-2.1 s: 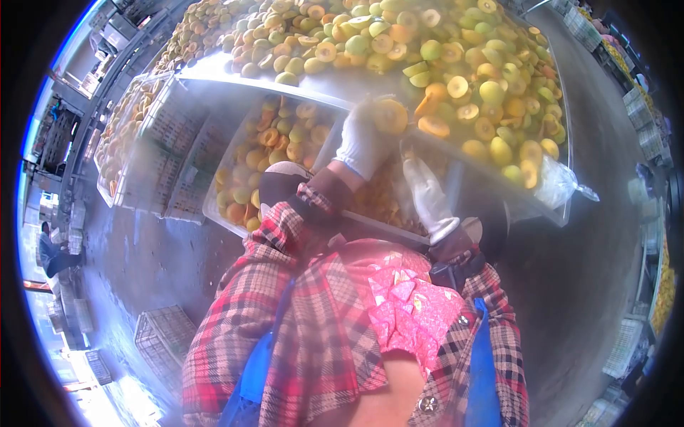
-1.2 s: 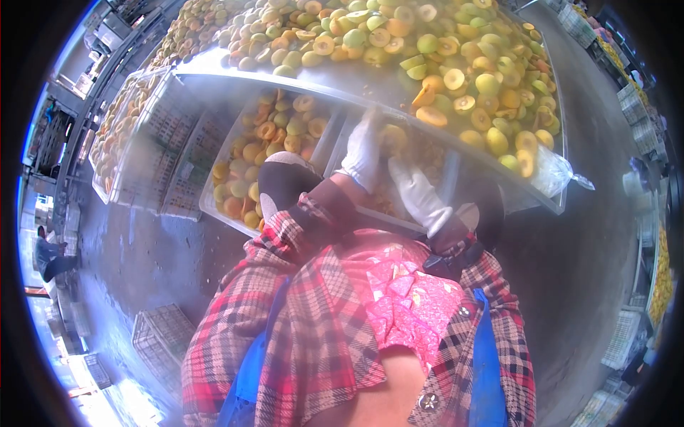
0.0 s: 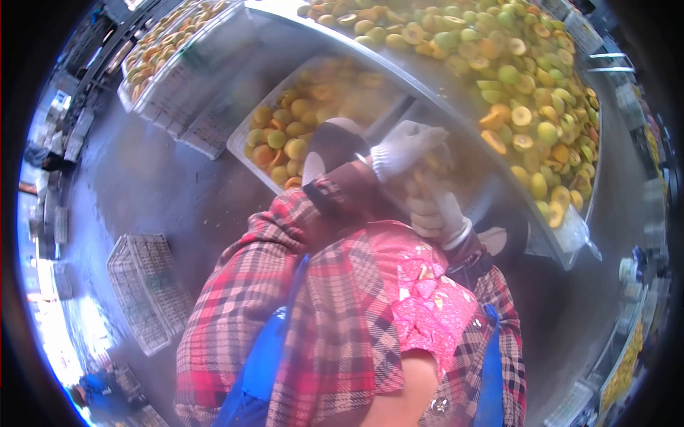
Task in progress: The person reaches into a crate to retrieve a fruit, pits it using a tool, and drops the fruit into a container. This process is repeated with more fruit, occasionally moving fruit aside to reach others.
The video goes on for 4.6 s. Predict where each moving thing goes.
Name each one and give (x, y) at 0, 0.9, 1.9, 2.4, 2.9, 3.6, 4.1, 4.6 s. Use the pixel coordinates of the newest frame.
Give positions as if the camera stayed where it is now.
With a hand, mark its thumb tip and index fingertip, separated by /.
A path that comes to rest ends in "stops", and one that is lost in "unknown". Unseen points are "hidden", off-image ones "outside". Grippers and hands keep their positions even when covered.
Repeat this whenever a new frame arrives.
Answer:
small pitting tool with wooden handle: (421, 181) (439, 173) (455, 164) (466, 160) (456, 163) (444, 168) (429, 188) (420, 177)
deep orange peach half: (491, 121) (491, 121) (471, 114) (463, 141) (461, 151) (457, 157) (437, 167) (368, 107)
left hand: (446, 135)/(445, 157) (339, 66)/(347, 67) (467, 119)/(469, 107) (449, 116)/(463, 122) (449, 134)/(461, 133) (454, 123)/(463, 135) (463, 159)/(453, 170) (352, 78)/(382, 94)
right hand: (430, 170)/(416, 190) (451, 175)/(434, 189) (465, 167)/(439, 175) (467, 163)/(454, 165) (453, 168)/(443, 169) (451, 172)/(437, 182) (438, 174)/(421, 194) (436, 170)/(420, 194)

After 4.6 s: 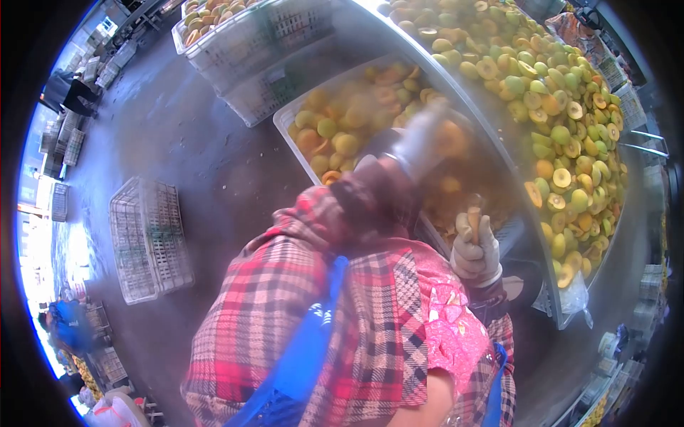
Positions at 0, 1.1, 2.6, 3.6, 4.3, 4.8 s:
small pitting tool with wooden handle: (473, 217) (497, 215) (502, 218) (475, 222) (465, 227) (472, 225)
pale orange peach half: (532, 194) (528, 197) (506, 200) (488, 174) hidden hidden
left hand: (438, 103)/(460, 127) (526, 198)/(528, 176) (504, 170)/(512, 181) (485, 134)/(498, 159) (372, 117)/(370, 93) (499, 133)/(513, 117)
right hand: (488, 214)/(471, 232) (502, 224)/(476, 228) (504, 218)/(491, 219) (489, 220)/(469, 236) (474, 226)/(456, 238) (477, 231)/(458, 240)

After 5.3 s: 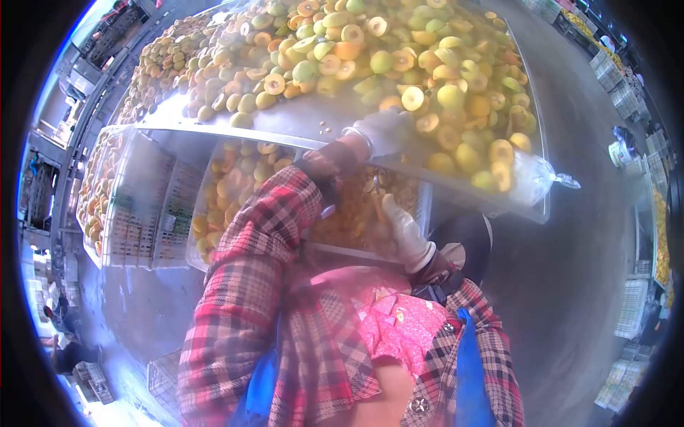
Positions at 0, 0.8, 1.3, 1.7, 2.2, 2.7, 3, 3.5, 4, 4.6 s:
small pitting tool with wooden handle: (377, 194) (385, 166) (375, 175) (366, 177) (360, 185) (353, 193) (349, 205) (341, 224) (315, 218) (367, 184)
yellow-green peach half: (404, 124) (375, 152) (369, 160) (363, 165) (362, 172) (348, 178) hidden hidden hidden hidden
left hand: (404, 145)/(410, 124) (368, 141)/(381, 129) (352, 134)/(376, 137) (349, 138)/(371, 144) (343, 143)/(362, 151) (329, 144)/(355, 148) (328, 153)/(349, 159) (339, 174)/(352, 196) (191, 201)/(205, 194) (207, 239)/(197, 233)
right hand: (390, 195)/(368, 213) (388, 167)/(379, 178) (374, 179)/(366, 183) (370, 179)/(364, 195) (368, 187)/(363, 207) (361, 192)/(359, 215) (351, 196)/(352, 217) (345, 205)/(338, 232) (324, 207)/(320, 235) (370, 190)/(370, 203)

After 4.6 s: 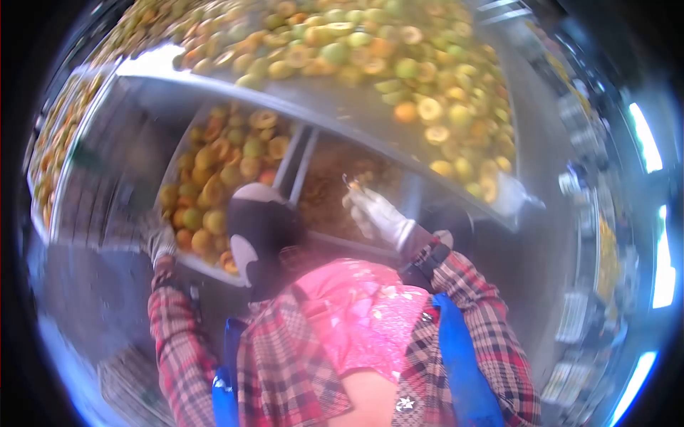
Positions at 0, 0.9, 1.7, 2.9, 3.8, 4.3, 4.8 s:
small pitting tool with wooden handle: (351, 187) hidden hidden hidden (417, 194) (402, 195) (392, 192)
large orange peach half: hidden hidden hidden hidden (374, 165) (377, 172) (378, 179)
left hand: (162, 220)/(151, 212) (177, 223)/(157, 213) (177, 220)/(155, 208) (177, 190)/(152, 174) (364, 156)/(379, 145) (357, 159)/(373, 151) (363, 166)/(374, 151)
right hand: (353, 192)/(350, 204) (434, 44)/(443, 42) (376, 63)/(381, 52) (375, 98)/(389, 71) (422, 196)/(406, 200) (408, 200)/(396, 205) (396, 200)/(385, 195)

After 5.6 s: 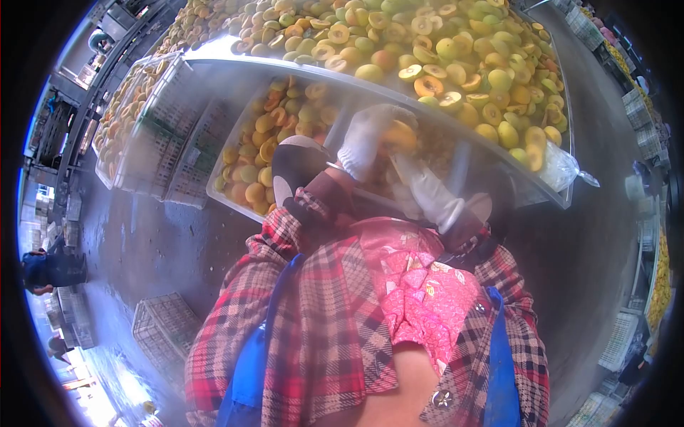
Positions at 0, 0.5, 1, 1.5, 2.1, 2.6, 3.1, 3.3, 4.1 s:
small pitting tool with wooden handle: (395, 162) (390, 179) (405, 156) (395, 171) hidden hidden (419, 132) (414, 123) (397, 143)
large orange peach half: (399, 137) (398, 156) (351, 112) hidden hidden hidden hidden hidden hidden
large yellow peach half: (369, 74) (369, 74) (369, 74) (369, 74) (369, 74) (381, 77) (395, 81) (394, 95) (394, 119)
left hand: (384, 109)/(402, 115) (401, 131)/(414, 142) (338, 97)/(354, 93) (320, 140)/(328, 119) (324, 98)/(322, 93) (387, 81)/(372, 60) (395, 80)/(396, 67) (393, 90)/(403, 82) (384, 102)/(392, 97)
right hand: (400, 156)/(389, 167) (397, 166)/(392, 194) (414, 155)/(401, 175) (402, 174)/(395, 196) (404, 207)/(414, 206) (414, 162)/(422, 168) (419, 134)/(412, 140) (414, 127)/(407, 138) (401, 138)/(392, 148)

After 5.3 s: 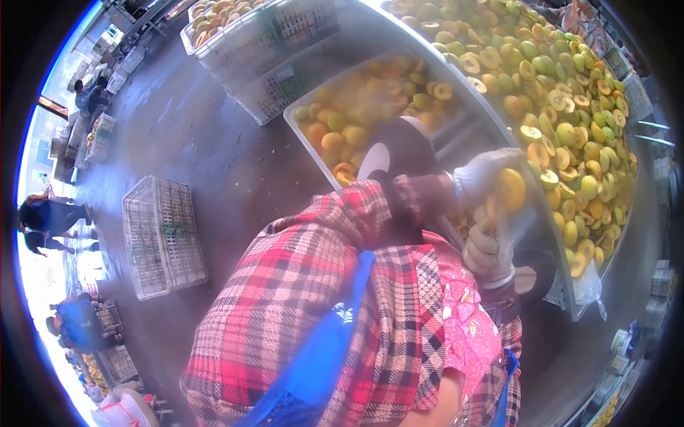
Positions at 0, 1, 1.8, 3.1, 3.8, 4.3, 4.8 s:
small pitting tool with wooden handle: (491, 208) (484, 219) (467, 233) (535, 198) (508, 198) (501, 194) (496, 197)
red-blushed peach half: (514, 106) (514, 106) hidden (521, 176) (512, 178) (508, 175) (502, 177)
left hand: (516, 152)/(525, 169) (375, 128)/(372, 103) (516, 132)/(521, 116) (514, 156)/(521, 156) (507, 156)/(518, 160) (500, 146)/(505, 154) (496, 143)/(506, 159)
right hand: (505, 206)/(487, 222) (487, 226)/(476, 238) (463, 239)/(467, 241) (531, 200)/(524, 199) (508, 199)/(500, 194) (503, 196)/(485, 202) (504, 197)/(485, 201)

